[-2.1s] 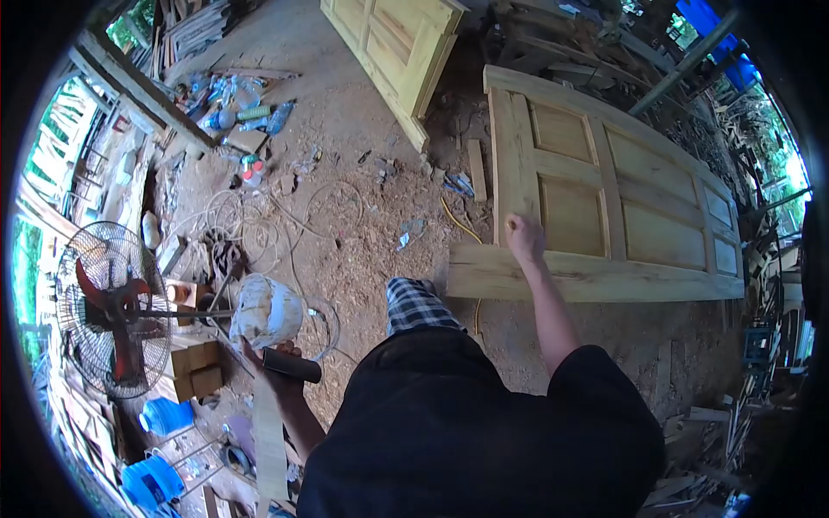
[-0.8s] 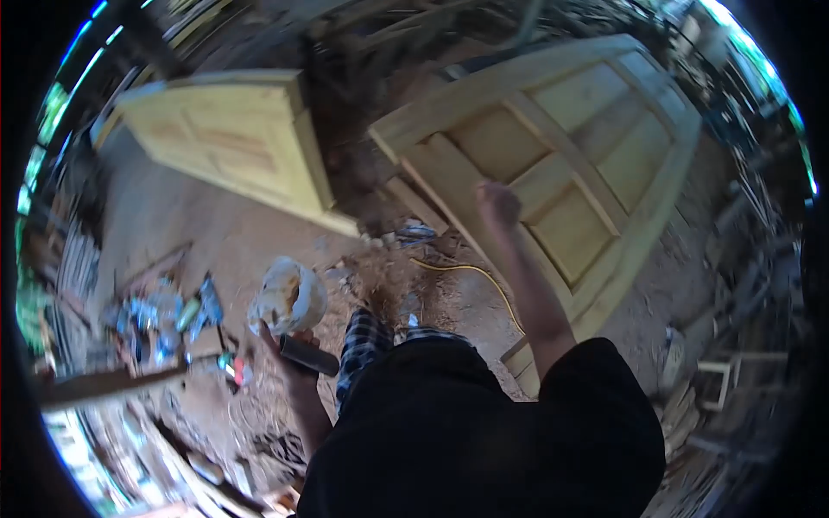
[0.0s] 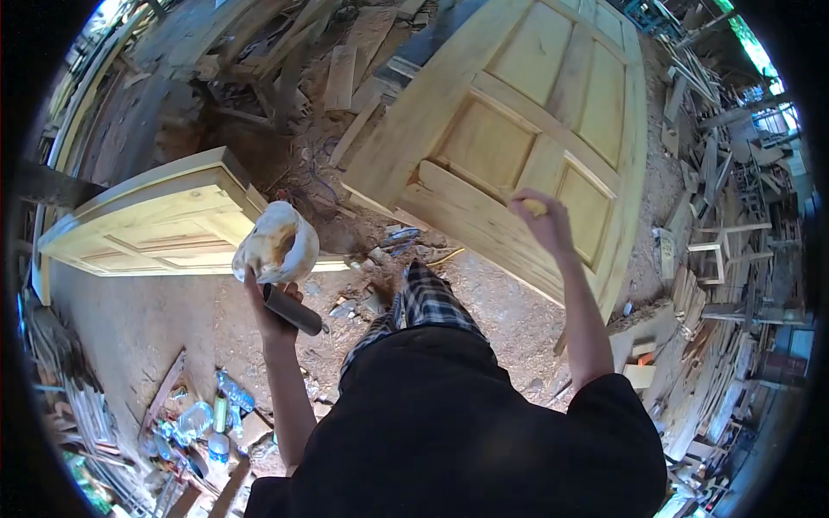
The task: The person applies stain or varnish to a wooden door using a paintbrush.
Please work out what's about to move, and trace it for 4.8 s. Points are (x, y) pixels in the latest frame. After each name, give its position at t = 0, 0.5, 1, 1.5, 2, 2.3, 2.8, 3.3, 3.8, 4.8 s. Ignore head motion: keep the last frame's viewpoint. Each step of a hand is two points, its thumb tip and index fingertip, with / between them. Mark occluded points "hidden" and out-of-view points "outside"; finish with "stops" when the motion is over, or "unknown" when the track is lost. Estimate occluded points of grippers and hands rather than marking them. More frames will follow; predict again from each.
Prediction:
yellow-handled paintbrush: (531, 207) (441, 130) (519, 117) (472, 90) (395, 138) (453, 54) (475, 55) (573, 201) (589, 396) (638, 415)
stained white plastic container: (277, 246) (276, 245) (288, 212) (278, 229) (274, 233) (275, 247) (303, 213) (382, 184) (495, 294) (659, 369)
dark rolled sandpaper: (293, 310) (295, 301) (313, 272) (310, 285) (307, 286) (308, 299) (327, 273) (364, 256) (442, 336) (638, 393)
left hand: (243, 273)/(269, 262) (246, 264)/(271, 257) (257, 238)/(284, 230) (250, 261)/(278, 248) (243, 261)/(270, 255) (245, 278)/(272, 274) (266, 235)/(296, 233) (341, 186)/(363, 194) (462, 284)/(472, 300) (657, 366)/(649, 375)
right hand: (515, 204)/(515, 199) (433, 132)/(433, 129) (513, 110)/(518, 111) (467, 84)/(470, 84) (390, 137)/(386, 135) (447, 54)/(445, 52) (470, 56)/(469, 51) (569, 211)/(570, 204) (588, 400)/(592, 395) (641, 417)/(639, 415)

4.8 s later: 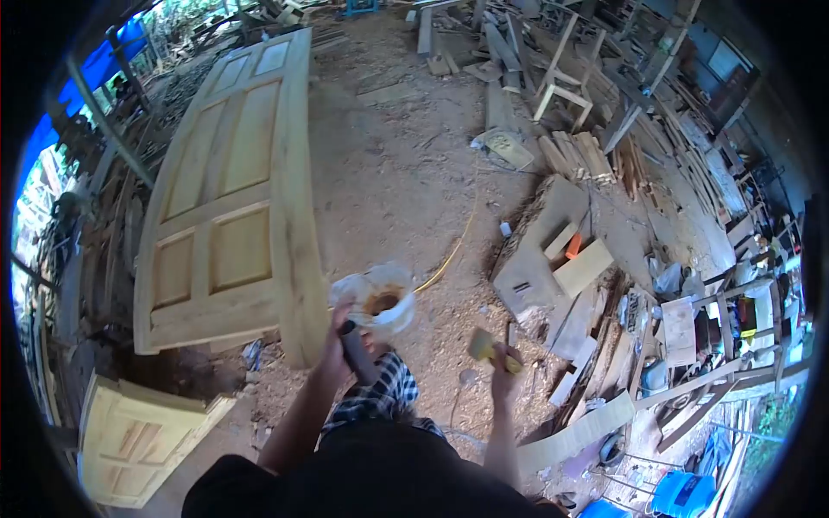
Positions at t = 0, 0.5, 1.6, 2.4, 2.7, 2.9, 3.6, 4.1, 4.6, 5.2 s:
yellow-handled paintbrush: (492, 351) (474, 200) (304, 95) (177, 149) (149, 203) (138, 247) (154, 178) (153, 159) (158, 145) (141, 181)
stained white plastic container: (374, 299) (363, 158) (260, 133) (211, 187) (213, 182) (204, 187) (201, 183) (205, 181) (211, 175) (213, 190)
dark rolled sandpaper: (359, 354) (364, 201) (285, 134) (236, 165) (235, 157) (225, 162) (223, 161) (226, 161) (232, 153) (233, 164)
left hand: (343, 304)/(364, 319) (342, 165)/(363, 179) (252, 142)/(261, 138) (215, 185)/(217, 188) (216, 178)/(218, 180) (205, 184)/(208, 185) (205, 180)/(213, 173) (206, 184)/(211, 178) (215, 178)/(216, 173) (218, 191)/(219, 187)
right hand: (499, 350)/(498, 349) (473, 193)/(473, 193) (309, 80)/(305, 93) (174, 142)/(177, 149) (145, 199)/(146, 206) (132, 243)/(135, 248) (151, 173)/(152, 180) (154, 157)/(152, 160) (163, 147)/(160, 147) (142, 182)/(141, 184)

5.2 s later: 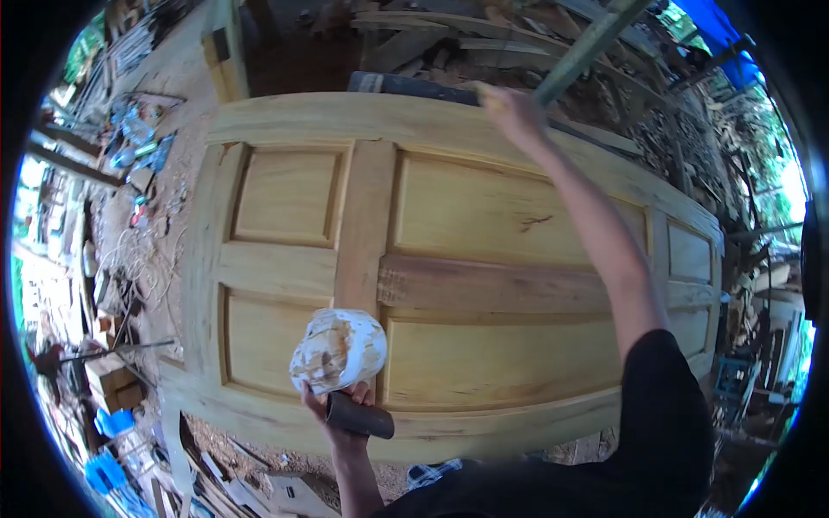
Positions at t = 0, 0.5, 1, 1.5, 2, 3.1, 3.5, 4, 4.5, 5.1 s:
yellow-handled paintbrush: (490, 96) (505, 114) (580, 168) (625, 191) (633, 169) (662, 194) (684, 196) (705, 208) (689, 199) (702, 215)
stained white plastic container: (338, 351) (336, 343) (453, 336) (603, 360) (622, 357) (619, 335) (651, 334) (694, 335) (698, 331) (708, 323)
dark rolled sandpaper: (360, 417) (356, 410) (463, 413) (609, 414) (631, 406) (622, 386) (654, 377) (696, 370) (702, 365) (711, 357)
left hand: (301, 383)/(340, 366) (289, 381)/(336, 364) (400, 380)/(448, 353) (593, 399)/(605, 373) (620, 394)/(623, 373) (613, 362)/(617, 345) (656, 359)/(648, 341) (701, 358)/(694, 343) (706, 352)/(699, 338) (720, 339)/(709, 328)
right hand: (484, 99)/(482, 95) (517, 103)/(512, 105) (593, 164)/(585, 161) (630, 189)/(625, 185) (642, 165)/(637, 163) (670, 192)/(664, 189) (686, 196)/(682, 193) (704, 208)/(704, 204) (694, 194)/(691, 193) (707, 213)/(703, 211)

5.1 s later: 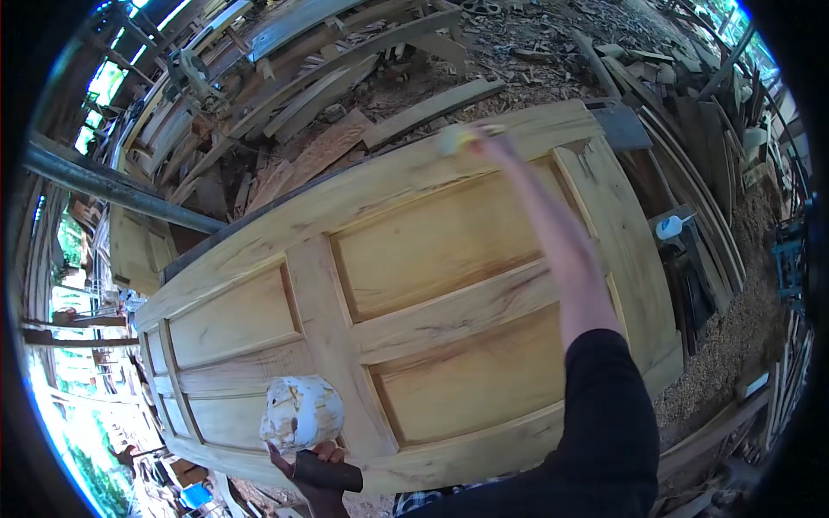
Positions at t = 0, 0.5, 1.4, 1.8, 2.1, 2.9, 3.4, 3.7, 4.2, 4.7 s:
yellow-handled paintbrush: (464, 137) (528, 129) (647, 459) (619, 349) (621, 176) (465, 132) (503, 112) (532, 82) (518, 113) (589, 107)
stained white plastic container: (302, 413) (316, 425) (347, 473) (357, 441) (365, 439) (363, 443) (368, 444) (367, 453) (378, 441) (385, 439)
dark rolled sandpaper: (328, 473) (338, 487) (362, 514) (383, 495) (402, 497) (411, 496) (419, 498) (415, 500) (421, 494) (427, 497)
left hand: (265, 448)/(296, 423) (271, 458)/(315, 432) (307, 492)/(346, 480) (323, 476)/(357, 457) (333, 482)/(364, 454) (343, 491)/(372, 457) (346, 490)/(369, 460) (345, 493)/(373, 466) (351, 484)/(380, 454) (352, 485)/(385, 452)
right hand: (465, 126)/(465, 128) (522, 132)/(530, 124) (655, 457)/(653, 451) (635, 342)/(630, 331) (628, 181)/(623, 169) (468, 121)/(466, 122) (506, 97)/(504, 97) (531, 84)/(530, 79) (518, 101)/(518, 102) (587, 104)/(591, 102)

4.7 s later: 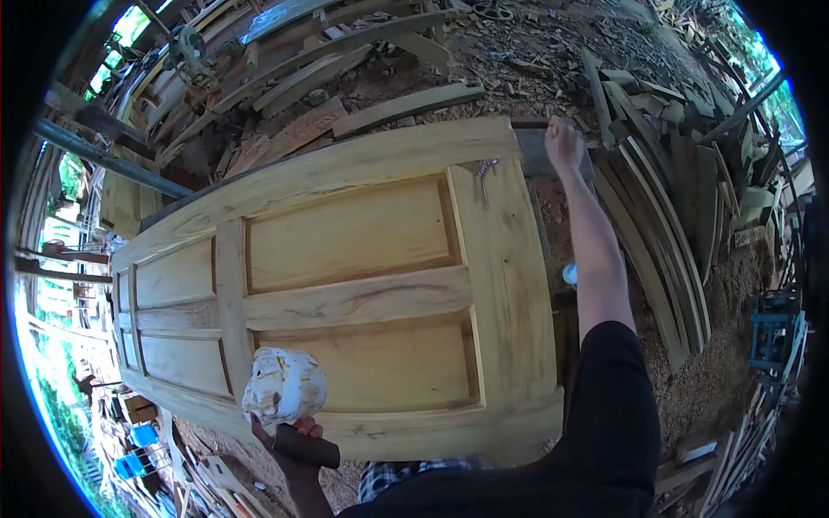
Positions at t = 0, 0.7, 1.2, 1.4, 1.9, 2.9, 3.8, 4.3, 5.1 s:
yellow-handled paintbrush: (551, 129) (556, 138) (395, 159) (519, 119) (478, 246) outside outside (277, 495) (241, 493)
stained white plastic container: (284, 387) (286, 396) (285, 396) (279, 409) (278, 412) (258, 511) outside (223, 495) (196, 467)
dark rolled sandpaper: (307, 447) (312, 457) (316, 456) (310, 463) (302, 466) outside outside outside (219, 494)
left hand: (250, 418)/(282, 399) (251, 428)/(276, 406) (257, 429)/(281, 408) (253, 442)/(277, 425) (251, 437)/(280, 424) outside/(262, 514) outside (220, 512)/(231, 502) (189, 481)/(200, 471)
right hand: (549, 125)/(554, 124) (547, 137)/(547, 131) (396, 151)/(397, 150) (512, 107)/(515, 102) (474, 253)/(473, 240) outside/(387, 515) outside (277, 497)/(280, 494) (239, 493)/(241, 488)

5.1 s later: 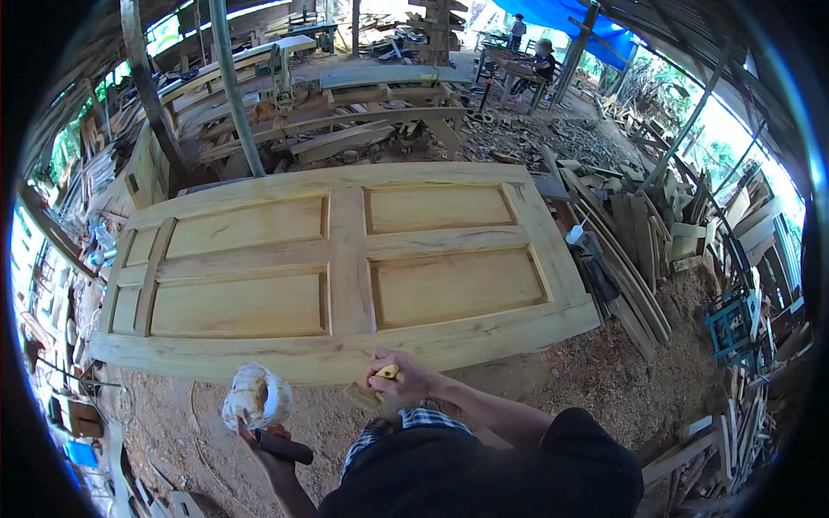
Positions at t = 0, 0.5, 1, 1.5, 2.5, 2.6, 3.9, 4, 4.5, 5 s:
yellow-handled paintbrush: (373, 386) (390, 367) (377, 370) (385, 350) (506, 181) (502, 181) (510, 193) (505, 195) (503, 184) (483, 189)
stained white plastic container: (256, 399) (272, 386) (267, 381) (282, 358) (331, 291) (332, 292) (350, 280) (352, 280) (363, 269) (359, 276)
dark rolled sandpaper: (282, 447) (295, 437) (293, 434) (298, 412) (352, 325) (354, 325) (368, 313) (372, 313) (380, 301) (377, 308)
left hand: (235, 422)/(255, 412) (251, 408)/(268, 395) (249, 403)/(272, 396) (259, 373)/(279, 371) (314, 291)/(322, 304) (317, 292)/(324, 307) (336, 278)/(339, 292) (339, 278)/(341, 292) (347, 265)/(353, 281) (344, 274)/(347, 286)
right hand: (373, 383)/(371, 382) (391, 355)/(391, 357) (381, 359)/(382, 359) (391, 342)/(389, 343) (502, 175)/(506, 177) (503, 174)/(506, 176) (504, 185)/(508, 186) (499, 181)/(504, 182) (503, 173)/(505, 175) (491, 186)/(490, 187)

